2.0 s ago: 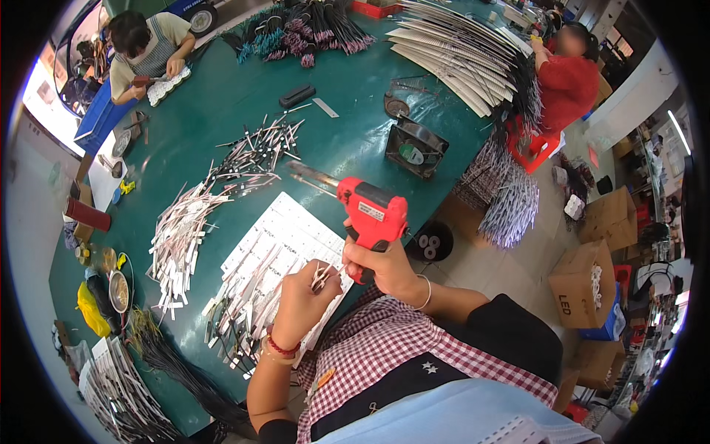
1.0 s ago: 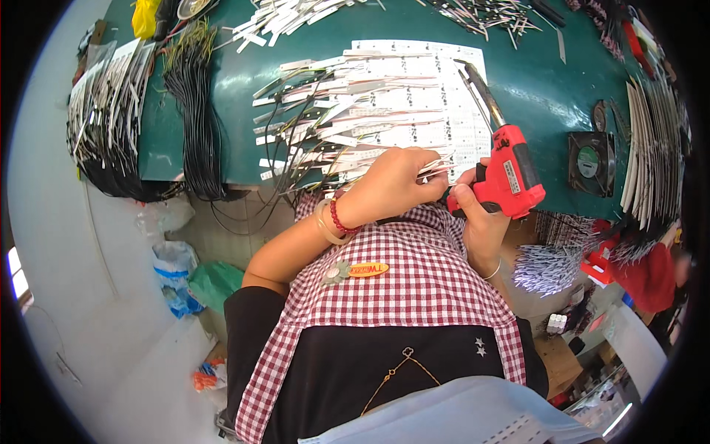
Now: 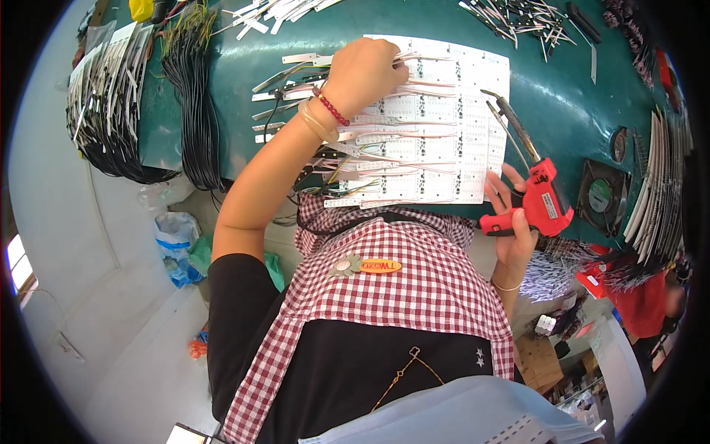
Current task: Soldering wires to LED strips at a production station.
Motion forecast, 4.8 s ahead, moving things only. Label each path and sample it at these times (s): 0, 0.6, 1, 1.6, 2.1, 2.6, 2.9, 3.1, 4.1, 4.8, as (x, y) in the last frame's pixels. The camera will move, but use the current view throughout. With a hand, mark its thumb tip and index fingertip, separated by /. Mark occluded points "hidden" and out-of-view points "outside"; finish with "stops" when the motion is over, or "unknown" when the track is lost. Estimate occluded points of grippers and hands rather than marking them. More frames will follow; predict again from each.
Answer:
red soldering gun: (540, 194) (522, 148) (549, 161) (511, 152) (508, 157) (504, 159) (505, 157) (505, 158) (513, 201) (500, 206)
bunch of wired LED strips: (402, 60) (417, 66) (406, 44) (421, 69) (422, 68) (421, 69) (421, 69) (420, 70) (411, 108) (416, 110)
left hand: (402, 66)/(386, 66) (417, 75)/(401, 72) (399, 52)/(390, 43) (413, 77)/(397, 73) (413, 76)/(397, 72) (414, 77)/(397, 72) (413, 76)/(397, 73) (412, 75)/(397, 73) (410, 115)/(395, 117) (415, 119)/(399, 114)
right hand: (520, 208)/(520, 181) (506, 170)/(500, 153) (527, 178)/(522, 157) (493, 172)/(490, 161) (484, 178)/(485, 168) (482, 179)/(484, 166) (484, 177)/(484, 165) (482, 178)/(483, 168) (491, 218)/(490, 197) (476, 223)/(478, 203)

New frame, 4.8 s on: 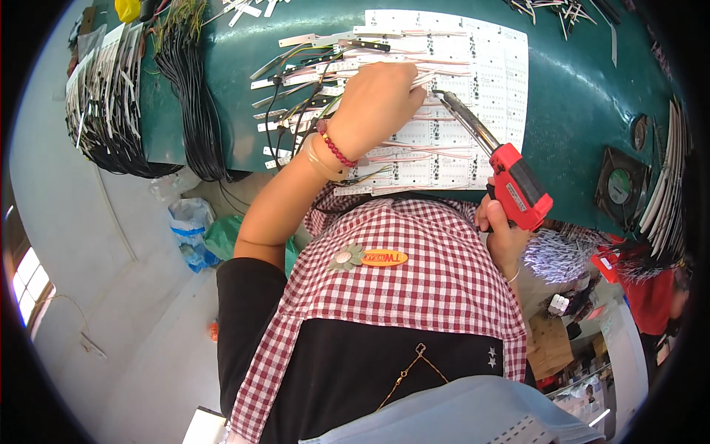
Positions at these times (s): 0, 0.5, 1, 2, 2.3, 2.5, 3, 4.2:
red soldering gun: (515, 182) (510, 183) (510, 186) (541, 201) (523, 221) (519, 221) (512, 217) (505, 223)
bunch of wired LED strips: (423, 80) (423, 81) (424, 81) (407, 70) (413, 125) (415, 117) (416, 125) (421, 124)
left hand: (421, 89)/(404, 85) (416, 89)/(401, 91) (421, 88)/(404, 87) (416, 84)/(395, 72) (423, 134)/(404, 128) (421, 125)/(404, 124) (418, 131)/(405, 122) (419, 130)/(402, 128)
right hand: (490, 200)/(491, 178) (484, 200)/(485, 193) (484, 203)/(487, 187) (517, 212)/(519, 188) (496, 235)/(498, 209) (493, 237)/(495, 211) (486, 234)/(485, 228) (478, 237)/(478, 229)

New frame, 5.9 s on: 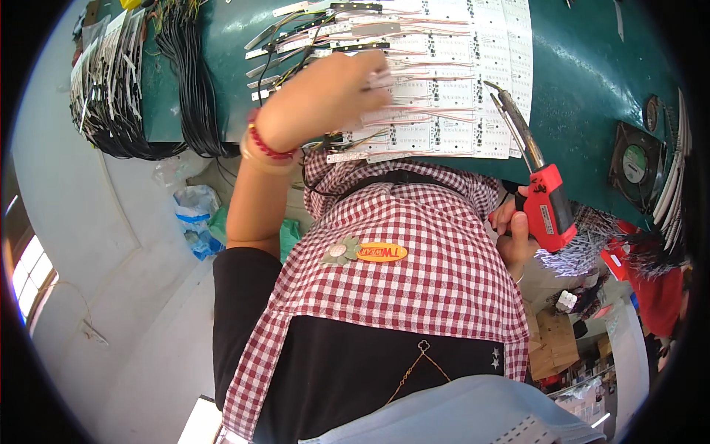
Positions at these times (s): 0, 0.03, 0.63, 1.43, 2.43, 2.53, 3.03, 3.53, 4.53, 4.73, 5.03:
red soldering gun: (547, 201) (547, 201) (525, 229) (508, 226) (513, 225) (513, 223) (517, 226) (546, 225) (529, 227) stops
bunch of wired LED strips: (378, 80) (366, 74) (418, 132) (424, 125) (426, 121) (426, 121) (428, 121) (392, 69) (460, 123) stops
left hand: (381, 94)/(377, 75) (370, 88)/(363, 73) (421, 138)/(406, 135) (421, 133)/(408, 129) (421, 130)/(407, 125) (420, 130)/(406, 125) (422, 127)/(407, 123) (395, 87)/(387, 81) (456, 125)/(445, 122) stops
right hand: (519, 214)/(520, 185) (520, 214)/(521, 185) (497, 242)/(496, 222) (480, 240)/(482, 230) (484, 239)/(493, 218) (483, 239)/(491, 219) (485, 239)/(492, 219) (522, 238)/(527, 206) (502, 238)/(507, 212) stops

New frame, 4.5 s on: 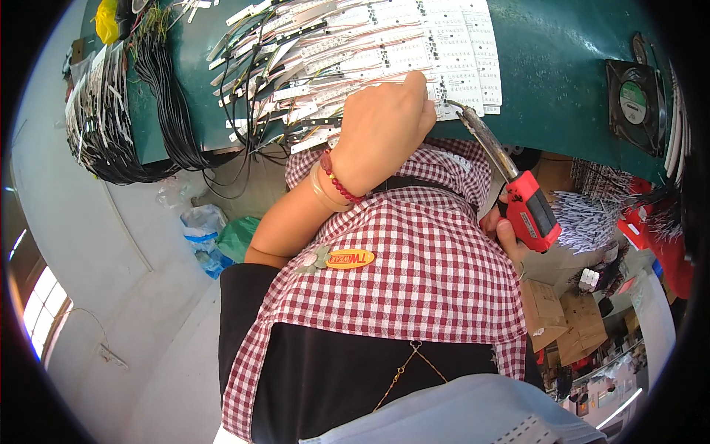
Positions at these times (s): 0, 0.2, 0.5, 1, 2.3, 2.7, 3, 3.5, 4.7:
red soldering gun: (528, 205) (527, 204) (533, 205) (526, 203) (526, 207) (523, 209) (528, 211) (525, 212) (541, 165)
bunch of wired LED strips: (428, 100) (430, 102) (430, 101) (430, 99) (428, 106) (428, 107) (428, 108) (430, 106) (407, 77)
left hand: (425, 103)/(412, 102) (425, 104)/(412, 105) (426, 100)/(411, 105) (428, 101)/(407, 111) (421, 109)/(410, 102) (418, 107)/(409, 105) (418, 108)/(409, 105) (422, 106)/(413, 103) (411, 69)/(402, 65)
right hand: (499, 222)/(502, 192) (498, 221)/(499, 192) (503, 221)/(504, 191) (497, 218)/(492, 203) (494, 223)/(490, 219) (489, 220)/(488, 216) (495, 223)/(493, 217) (492, 225)/(491, 217) (517, 186)/(510, 158)

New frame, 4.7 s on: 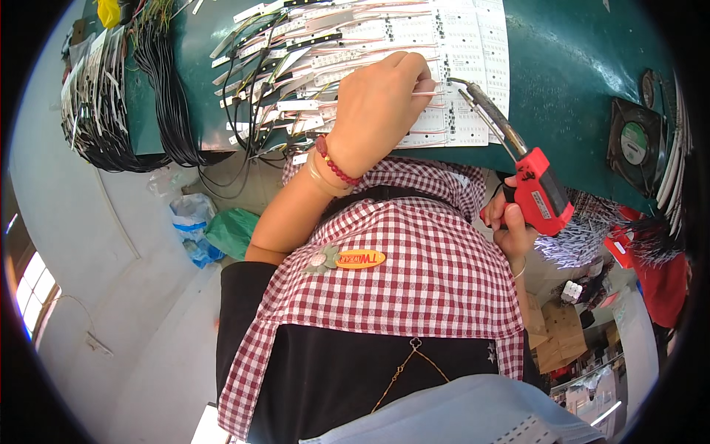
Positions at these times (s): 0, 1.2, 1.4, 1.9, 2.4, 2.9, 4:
red soldering gun: (538, 186) (527, 198) (526, 200) (561, 198) (548, 161) (541, 155) (536, 162)
bunch of wired LED strips: (423, 93) (428, 96) (430, 95) (426, 93) (429, 52) (433, 48) (435, 53)
left hand: (428, 86)/(419, 81) (426, 92)/(420, 85) (427, 91)/(421, 84) (424, 98)/(418, 90) (427, 55)/(417, 51) (429, 54)/(417, 51) (426, 51)/(410, 57)
right hand: (514, 205)/(510, 177) (494, 214)/(498, 192) (492, 213)/(493, 193) (534, 211)/(533, 179) (520, 176)/(518, 150) (515, 174)/(514, 149) (508, 179)/(508, 159)

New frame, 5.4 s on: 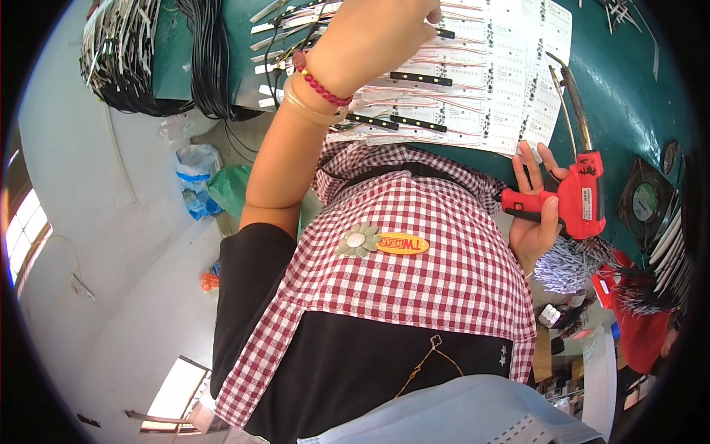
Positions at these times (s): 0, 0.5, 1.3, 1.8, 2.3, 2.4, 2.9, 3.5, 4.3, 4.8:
red soldering gun: (579, 191) (576, 196) (625, 229) (632, 233) (632, 198) (625, 174) (592, 134) (587, 134) (587, 141) (609, 156)
white circuit board panel: (457, 72) (462, 57) stops
left hand: (444, 24)/(428, 16) (429, 34)/(432, 2) outside outside outside outside (478, 10)/(466, 9) (478, 7)/(466, 9) (481, 8)/(469, 9) (485, 10)/(470, 10)
right hand: (555, 195)/(556, 164) (548, 204)/(555, 171) (608, 233)/(611, 199) (614, 240)/(618, 206) (611, 209)/(612, 176) (603, 188)/(601, 155) (567, 153)/(564, 133) (564, 152)/(564, 136) (560, 155)/(558, 143) (583, 168)/(580, 141)

